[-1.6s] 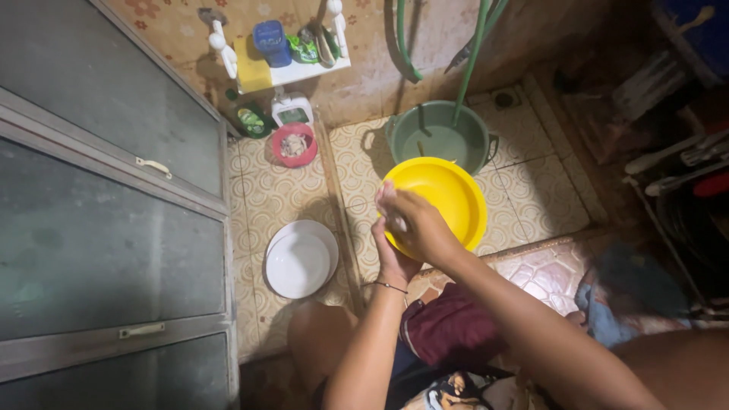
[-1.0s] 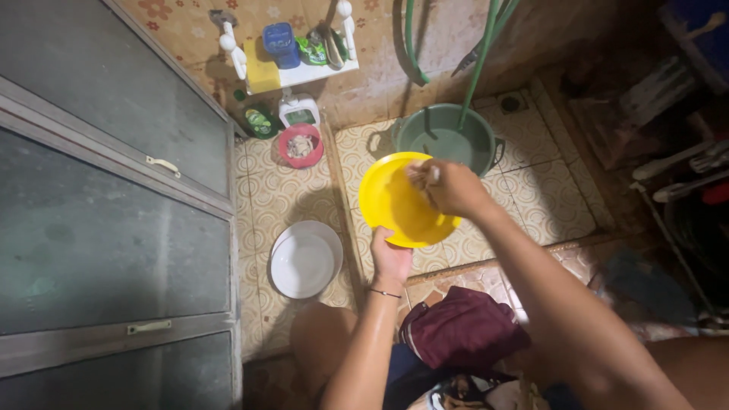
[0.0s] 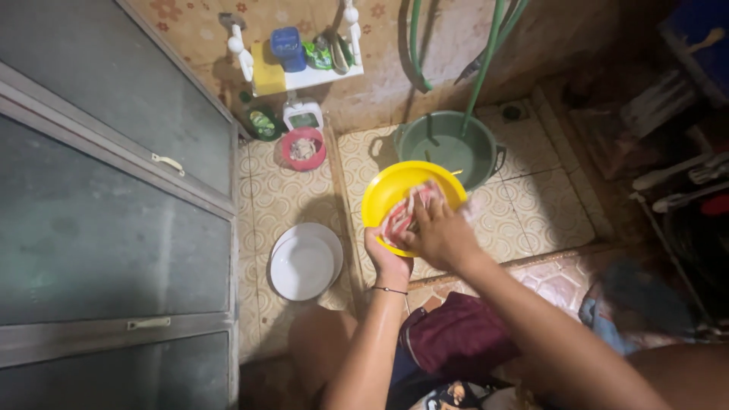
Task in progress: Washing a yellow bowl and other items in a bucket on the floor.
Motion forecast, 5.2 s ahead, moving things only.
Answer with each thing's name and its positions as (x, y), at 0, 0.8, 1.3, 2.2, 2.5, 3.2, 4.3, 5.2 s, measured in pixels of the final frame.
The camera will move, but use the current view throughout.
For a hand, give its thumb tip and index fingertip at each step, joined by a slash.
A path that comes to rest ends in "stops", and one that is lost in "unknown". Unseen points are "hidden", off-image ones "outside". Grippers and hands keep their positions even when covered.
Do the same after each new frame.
yellow bowl: (413, 207) (402, 209) (375, 219) (383, 210) (374, 220) (393, 207) (402, 202) (426, 188)
red and white checkered cloth: (412, 212) (377, 193) (370, 232) (377, 191) (379, 228) (359, 201) (427, 155) (466, 181)
left hand: (383, 223)/(401, 198) (369, 229)/(381, 214) (337, 236)/(343, 220) (347, 227)/(346, 208) (335, 233)/(332, 216) (349, 223)/(360, 208) (372, 226)/(357, 199) (370, 166)/(391, 159)
right hand: (400, 232)/(418, 191) (375, 214)/(386, 189) (382, 254)/(375, 250) (389, 209)/(392, 180) (391, 243)/(397, 237) (361, 232)/(361, 215) (429, 157)/(443, 158) (471, 171)/(478, 171)

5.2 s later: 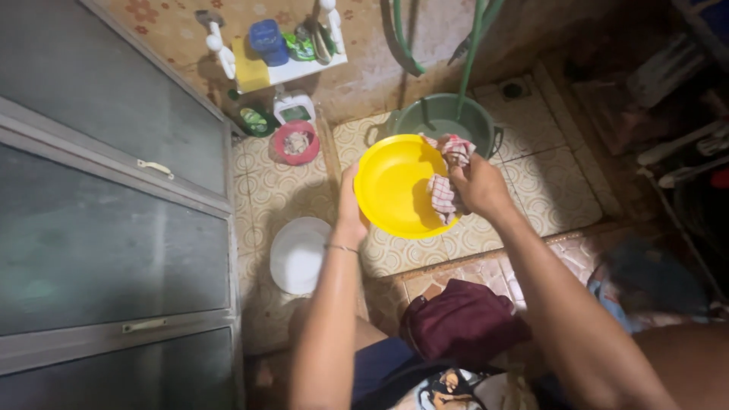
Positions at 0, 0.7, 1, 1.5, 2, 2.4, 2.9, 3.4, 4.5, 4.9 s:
yellow bowl: (408, 186) (427, 178) (448, 189) (434, 167) (426, 158) (435, 172) (414, 167) (442, 165) (403, 144) (426, 166)
red and white checkered cloth: (449, 177) (470, 175) (491, 170) (492, 160) (485, 155) (489, 158) (471, 172) (442, 151) (392, 127) (439, 148)
left hand: (348, 167)/(370, 159) (391, 195)/(386, 177) (391, 174)/(413, 168) (404, 187)/(410, 170) (440, 197)/(433, 186) (401, 177)/(415, 169) (391, 187)/(393, 176) (402, 179)/(408, 163) (366, 167)/(373, 154) (381, 175)/(394, 165)
right hand: (452, 166)/(462, 166) (476, 170)/(491, 174) (497, 163)/(508, 158) (496, 162)/(504, 180) (488, 160)/(483, 163) (495, 158)/(492, 161) (479, 171)/(485, 186) (435, 184)/(430, 150) (404, 149)/(389, 135) (453, 178)/(442, 164)

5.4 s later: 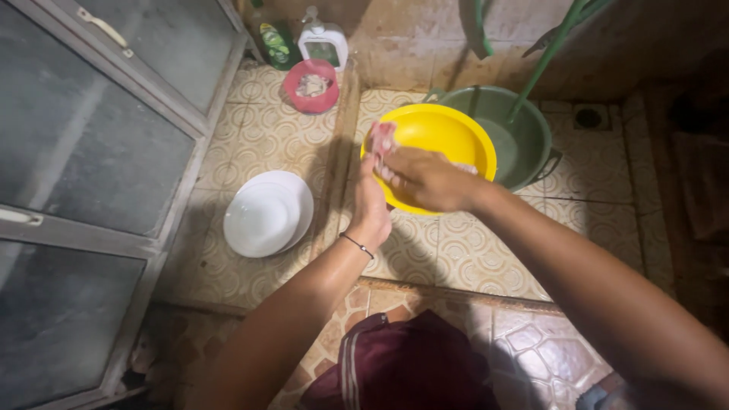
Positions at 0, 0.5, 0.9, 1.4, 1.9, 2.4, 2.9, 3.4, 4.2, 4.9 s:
yellow bowl: (429, 157) (373, 160) (276, 183) (256, 213) (247, 219) stops
red and white checkered cloth: (385, 148) (387, 128) (421, 150) (434, 158) (446, 155) (419, 184) (402, 203) (368, 211) (355, 211) (405, 202)
gold spoon: hidden hidden hidden hidden hidden (464, 139) (464, 139) (469, 146) (456, 148) (520, 159)
left hand: (369, 151)/(380, 125) (321, 160)/(326, 144) (229, 197)/(236, 200) (221, 231)/(225, 231) (242, 224)/(233, 226) (403, 146)/(435, 144) (387, 170)/(406, 163) (347, 176)/(368, 174) (331, 176)/(351, 172) (393, 165)/(423, 177)
right hand: (386, 180)/(376, 163) (409, 158)/(401, 140) (430, 140)/(426, 123) (440, 150)/(441, 138) (456, 143)/(451, 134) (422, 178)/(415, 154) (444, 162)/(434, 159) (468, 175)/(468, 173) (450, 156)/(452, 149) (510, 145)/(511, 140)

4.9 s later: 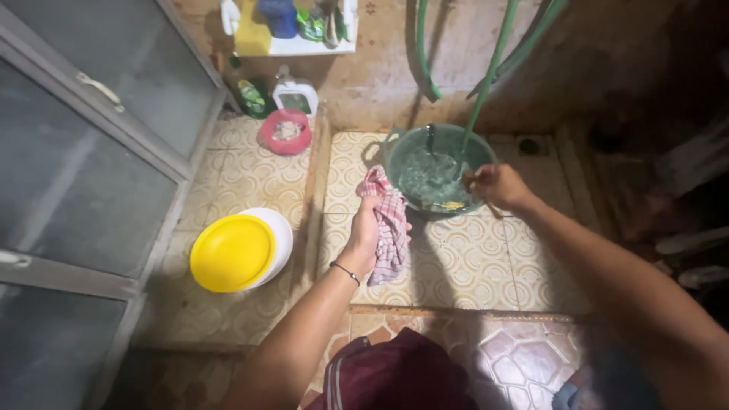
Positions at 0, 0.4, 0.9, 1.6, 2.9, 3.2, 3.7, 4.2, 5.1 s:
red and white checkered cloth: (387, 222) (386, 211) (404, 224) (421, 213) (411, 221) (411, 221) (418, 227) (427, 226) (414, 213)
gold spoon: (481, 191) (472, 195) (494, 209) (480, 219) (425, 208) (433, 226) (436, 227) (449, 229) (437, 238)
left hand: (377, 193)/(401, 202) (384, 193)/(380, 189) (395, 212)/(386, 187) (385, 207)/(368, 175) (408, 205)/(413, 202) (415, 210)/(416, 201) (416, 208)/(416, 202) (408, 211)/(425, 206) (405, 201)/(416, 198)
right hand: (473, 180)/(473, 176) (468, 186)/(474, 184) (477, 178)/(478, 185) (446, 205)/(447, 200) (425, 215)/(415, 191) (422, 220)/(418, 195) (438, 201)/(445, 210) (422, 210)/(426, 183) (422, 202)/(425, 185)

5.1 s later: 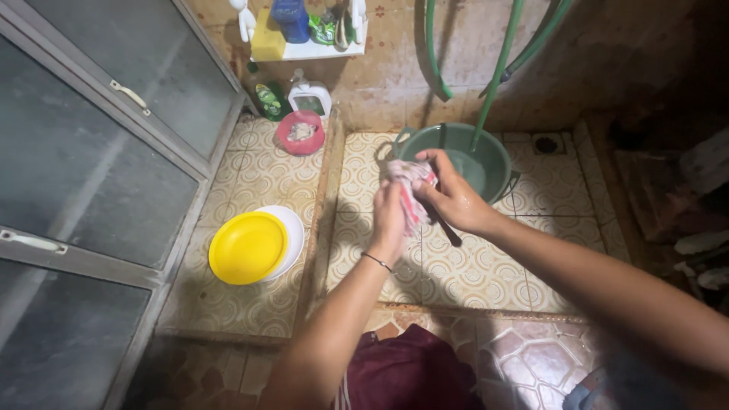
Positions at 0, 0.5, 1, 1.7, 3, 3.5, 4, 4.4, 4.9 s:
red and white checkered cloth: (410, 191) (398, 168) (389, 167) (398, 177) (404, 179) (414, 189) (417, 200) (433, 215) (440, 222)
gold spoon: (435, 214) (402, 170) (408, 190) (396, 168) (395, 167) (401, 175) (411, 186) (429, 193) (448, 167)
left hand: (401, 180)/(412, 178) (370, 163)/(386, 156) (366, 152)/(379, 149) (382, 157)/(389, 154) (388, 160)/(395, 156) (398, 173)/(403, 171) (404, 178)/(411, 178) (430, 195)/(434, 196) (440, 202)/(446, 202)
right hand: (417, 178)/(419, 161) (414, 187)/(419, 207) (414, 195)/(423, 211) (411, 200)/(414, 217) (414, 195)/(414, 214) (421, 201)/(419, 218) (448, 160)/(437, 163) (429, 163)/(430, 177) (456, 126)/(455, 140)

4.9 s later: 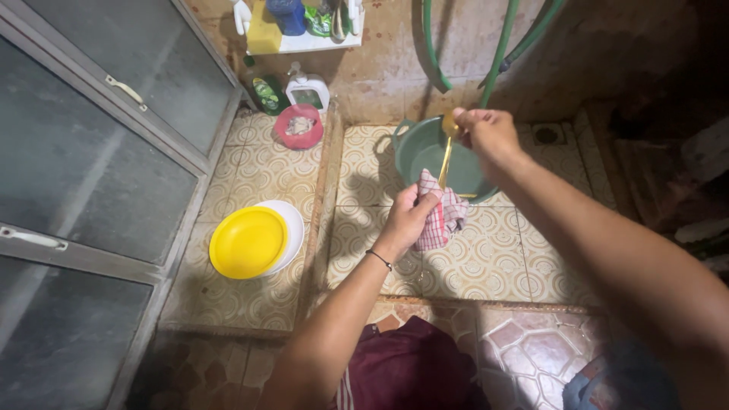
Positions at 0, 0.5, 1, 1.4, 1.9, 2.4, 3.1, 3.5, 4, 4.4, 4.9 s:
red and white checkered cloth: (439, 213) (430, 210) (442, 213) (436, 210) (445, 215) (436, 204) (443, 212) (418, 195) (412, 184) (389, 169) (402, 170)
gold spoon: (447, 157) (432, 171) (444, 159) (437, 167) (445, 160) (433, 177) (455, 141) (450, 135) (413, 170) (396, 171) (385, 158)
left hand: (438, 192)/(445, 192) (430, 186)/(433, 188) (444, 193)/(446, 196) (435, 186)/(440, 187) (444, 194)/(447, 197) (437, 179)/(439, 184) (438, 185)/(443, 191) (390, 175)/(417, 168) (391, 177)/(414, 166) (370, 157)/(376, 156) (387, 162)/(392, 161)
right hand: (454, 115)/(453, 130) (438, 143)/(436, 157) (451, 118)/(451, 134) (443, 138)/(442, 152) (454, 121)/(455, 137) (434, 157)/(433, 166) (469, 97)/(469, 113) (462, 118)/(454, 129) (428, 192)/(410, 167) (423, 191)/(427, 189) (413, 189)/(415, 191)

